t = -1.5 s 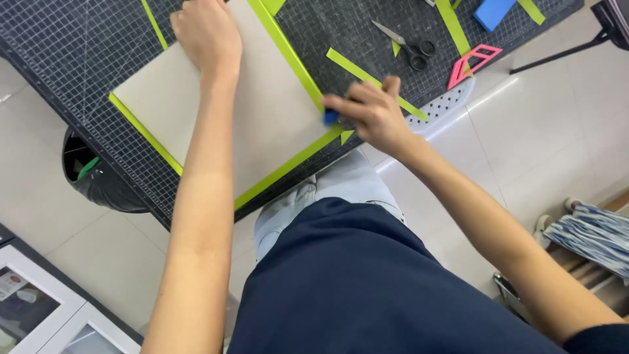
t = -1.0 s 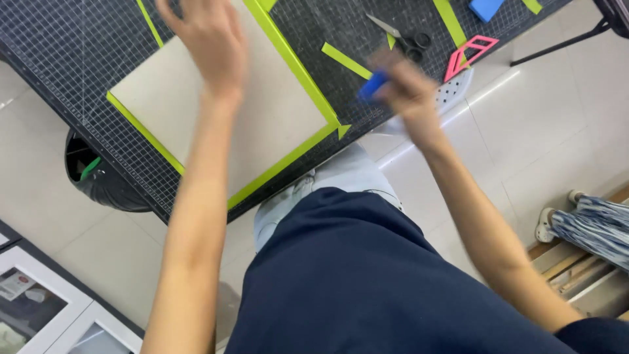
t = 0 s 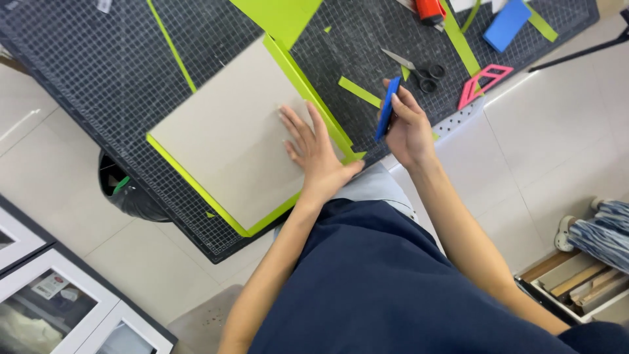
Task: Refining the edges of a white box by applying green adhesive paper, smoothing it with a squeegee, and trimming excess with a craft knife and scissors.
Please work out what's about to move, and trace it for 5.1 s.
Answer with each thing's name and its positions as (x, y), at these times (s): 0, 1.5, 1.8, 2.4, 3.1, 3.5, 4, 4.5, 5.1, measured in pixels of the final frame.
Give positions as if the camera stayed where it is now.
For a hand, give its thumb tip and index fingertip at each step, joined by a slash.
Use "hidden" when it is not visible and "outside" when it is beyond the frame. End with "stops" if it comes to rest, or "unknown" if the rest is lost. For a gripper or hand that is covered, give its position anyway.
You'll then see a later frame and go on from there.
white box with green paper edges: (252, 136) (256, 137) (256, 137) (256, 137) (256, 137) (256, 137) (252, 144) (211, 118) (250, 101)
blue squeegee with black felt edge: (388, 109) outside (309, 8) (360, 175) (285, 55) (343, 81) (417, 116) (434, 77) (434, 77)
dark grey cloth: hidden outside outside (307, 79) (276, 2) outside outside stops
left hand: (358, 160)/(307, 99) outside outside (277, 76)/(255, 46) (263, 77)/(234, 51) (232, 83)/(206, 55) (174, 164)/(190, 167) (255, 182)/(257, 175) (325, 152)/(338, 138)
right hand: (393, 96)/(389, 80) outside outside (336, 152)/(355, 146) (259, 39)/(274, 27) unknown

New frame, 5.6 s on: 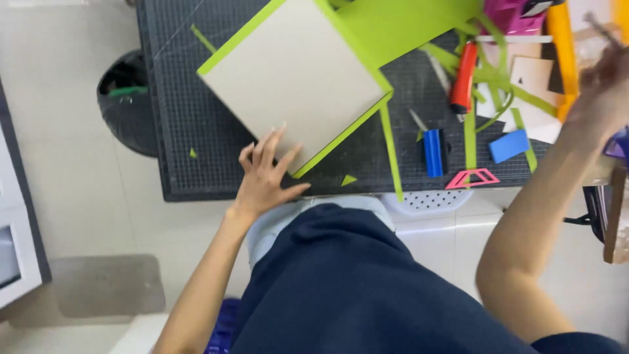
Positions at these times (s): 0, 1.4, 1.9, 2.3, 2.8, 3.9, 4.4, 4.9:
wooden glue brush: (605, 34) (413, 139) (423, 116) (337, 200) (307, 207) (337, 199) (401, 119) (439, 95)
left hand: (310, 185)/(303, 150) (295, 182)/(288, 149) (297, 182)/(284, 150) (298, 182)/(282, 151) (296, 177)/(282, 153) (293, 178)/(282, 152) (295, 183)/(283, 151) (295, 186)/(283, 152)
right hand: (614, 62)/(612, 56) (390, 123)/(391, 128) (406, 106)/(403, 112) (314, 188)/(317, 193) (300, 207)/(304, 208) (315, 188)/(316, 190) (379, 114)/(377, 126) (418, 87)/(412, 94)

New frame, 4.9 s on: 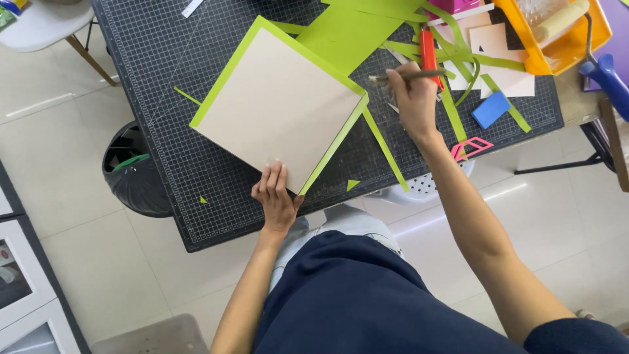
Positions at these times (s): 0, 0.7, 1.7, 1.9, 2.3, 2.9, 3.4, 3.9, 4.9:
white box with green paper edges: (279, 106) (276, 109) (279, 104) (283, 104) (278, 113) (259, 151) (252, 155) stops
blue squeegee with black felt edge: (426, 136) (426, 136) (426, 136) (426, 136) (426, 136) (349, 80) (315, 135) (325, 151) (268, 63)
wooden glue brush: (409, 76) (383, 123) (372, 150) (541, 28) (534, 37) stops
left hand: (304, 197)/(284, 169) (304, 196)/(284, 168) (301, 202)/(287, 172) (287, 141)/(279, 121) (306, 51)/(284, 36) (271, 109)/(241, 83) (286, 111)/(265, 86) (285, 113)/(265, 86) (297, 91)/(256, 70)
right hand: (388, 75)/(385, 82) (368, 115)/(366, 124) (346, 153)/(350, 160) (528, 21)/(530, 26) (516, 52)/(515, 38) (350, 91)/(353, 86) (327, 135)/(314, 134) (326, 154)/(320, 131) (265, 54)/(264, 54)

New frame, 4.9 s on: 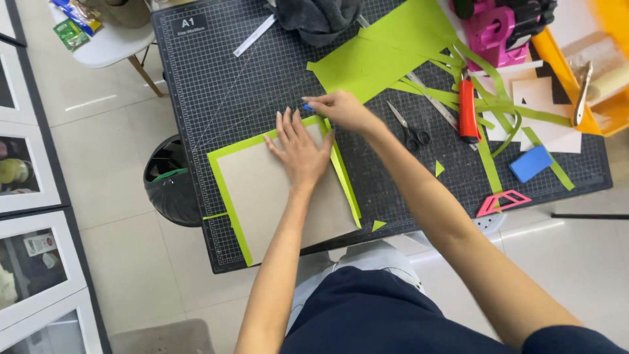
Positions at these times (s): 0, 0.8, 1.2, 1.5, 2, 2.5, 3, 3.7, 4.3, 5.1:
blue squeegee with black felt edge: (310, 106) (343, 124) (319, 111) (314, 109) (314, 139) (331, 130) (325, 196) (351, 205) (349, 208) (339, 192)
left hand: (334, 132)/(297, 110) (323, 139)/(289, 105) (322, 142)/(290, 105) (322, 145)/(289, 107) (299, 128)/(279, 98) (311, 113)/(297, 94) (311, 115)/(298, 96) (314, 112)/(301, 96) stops
right hand: (307, 98)/(307, 95) (347, 126)/(349, 110) (320, 113)/(321, 92) (315, 117)/(314, 99) (314, 138)/(315, 120) (333, 139)/(333, 122) (331, 195)/(330, 179) (353, 212)/(353, 197) (353, 208)/(350, 198) (341, 187)/(339, 177)

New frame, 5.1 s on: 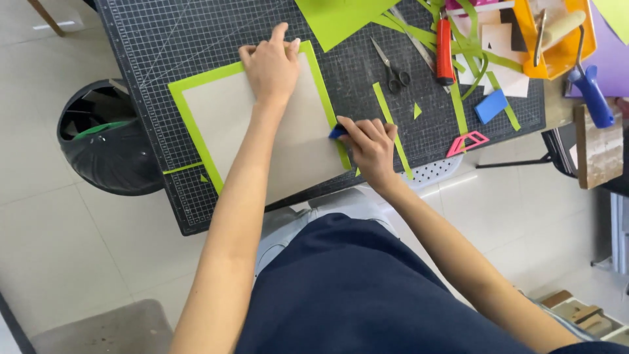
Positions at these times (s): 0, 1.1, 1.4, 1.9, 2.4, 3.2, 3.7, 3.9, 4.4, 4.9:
white box with green paper edges: (261, 126) (261, 126) (261, 126) (261, 126) (261, 126) (261, 126) (273, 117) (273, 119) stops
blue squeegee with black felt edge: (339, 131) (309, 28) (323, 83) (306, 20) outside (350, 42) (390, 131) (399, 127) (394, 123) (396, 116)
left hand: (297, 43)/(287, 28) (305, 32)/(287, 32) (307, 39)/(291, 29) (283, 38)/outside (281, 49)/outside (291, 31)/(275, 8) (294, 37)/(288, 36) (292, 37)/(288, 47) (284, 44)/(288, 48) (277, 50)/(287, 51)
right hand: (339, 127)/(338, 114) (315, 62)/(313, 47) (328, 108)/(326, 94) (311, 49)/(311, 36) (305, 25)/(301, 5) (331, 48)/(328, 58) (358, 150)/(362, 132) (360, 148)/(361, 131) (356, 148)/(358, 132) (354, 141)/(360, 126)

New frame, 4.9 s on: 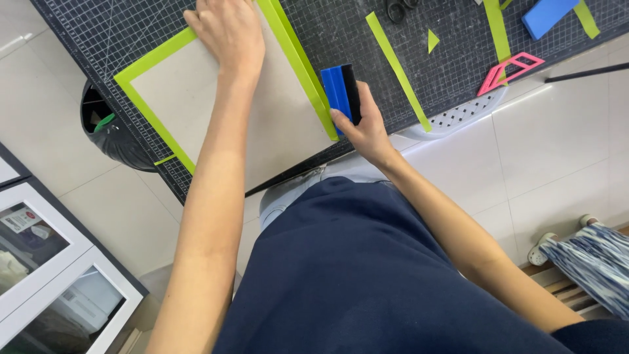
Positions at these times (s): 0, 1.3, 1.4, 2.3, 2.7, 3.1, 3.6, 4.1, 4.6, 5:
blue squeegee with black felt edge: (341, 98) (271, 10) (263, 6) (235, 28) stops
left hand: (221, 3)/(234, 1) outside outside outside outside outside outside outside outside outside
right hand: (332, 109)/(340, 86) (279, 13)/outside (276, 6)/outside outside outside/(258, 7) (263, 13)/(269, 30) (277, 43)/(286, 57) (297, 78)/(303, 90) (321, 116)/(327, 124) (342, 73)/(356, 88)

